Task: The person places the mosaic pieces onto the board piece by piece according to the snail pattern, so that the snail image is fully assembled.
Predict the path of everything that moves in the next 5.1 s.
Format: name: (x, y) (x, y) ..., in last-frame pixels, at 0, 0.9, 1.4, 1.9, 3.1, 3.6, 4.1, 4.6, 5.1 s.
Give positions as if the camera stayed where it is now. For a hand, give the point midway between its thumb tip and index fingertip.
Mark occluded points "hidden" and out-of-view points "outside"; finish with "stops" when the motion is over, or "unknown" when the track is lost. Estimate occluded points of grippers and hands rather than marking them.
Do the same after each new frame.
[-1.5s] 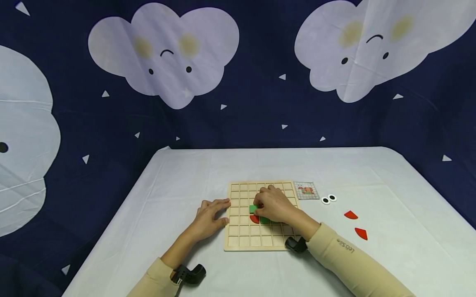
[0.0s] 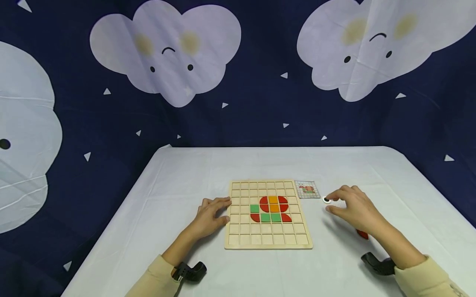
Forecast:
red quarter-circle tile: (363, 235) (363, 235) (355, 231) (352, 229) (335, 219) (279, 199) (253, 196) (253, 199) (253, 200)
right hand: (328, 204) (369, 230) (358, 231) (353, 232) (333, 220) (277, 201) (252, 198) (251, 201) (255, 197)

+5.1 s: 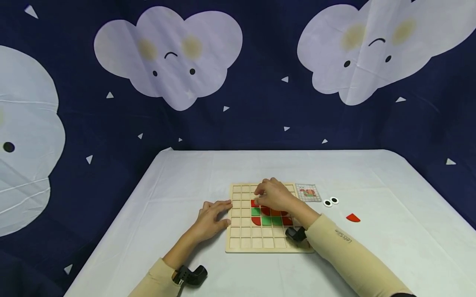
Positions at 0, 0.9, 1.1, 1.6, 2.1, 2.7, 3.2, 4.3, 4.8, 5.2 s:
red quarter-circle tile: (353, 218) (353, 218) (353, 218) (352, 218) (342, 217) (340, 217) (330, 213) (247, 200) stops
right hand: (256, 200) (342, 208) (356, 213) (362, 216) (345, 218) (342, 217) (332, 214) (249, 201) (247, 205) (247, 206)

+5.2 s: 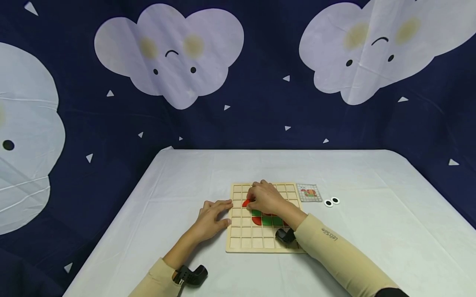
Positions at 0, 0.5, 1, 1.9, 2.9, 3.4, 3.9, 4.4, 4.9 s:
black and white eye tile: (328, 203) (328, 203) (328, 203) (328, 202) (318, 200) (282, 196) (258, 192) (254, 194) (254, 195)
right hand: (248, 206) (260, 196) (301, 191) (329, 202) (319, 201) (284, 197) (258, 195) stops

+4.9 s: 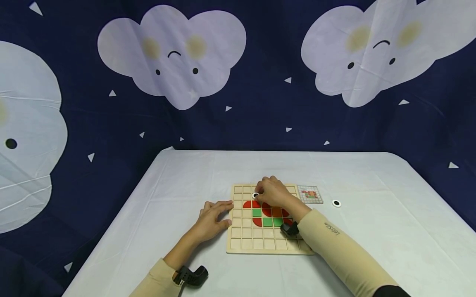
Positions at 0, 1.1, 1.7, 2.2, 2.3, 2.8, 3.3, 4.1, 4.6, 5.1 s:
black and white eye tile: (336, 203) hidden hidden (336, 202) (336, 202) (336, 202) (318, 197) (255, 193) (246, 194) hidden
right hand: (255, 197) (309, 188) (334, 198) (338, 203) (338, 204) (338, 204) (320, 198) (255, 195) (247, 196) unknown

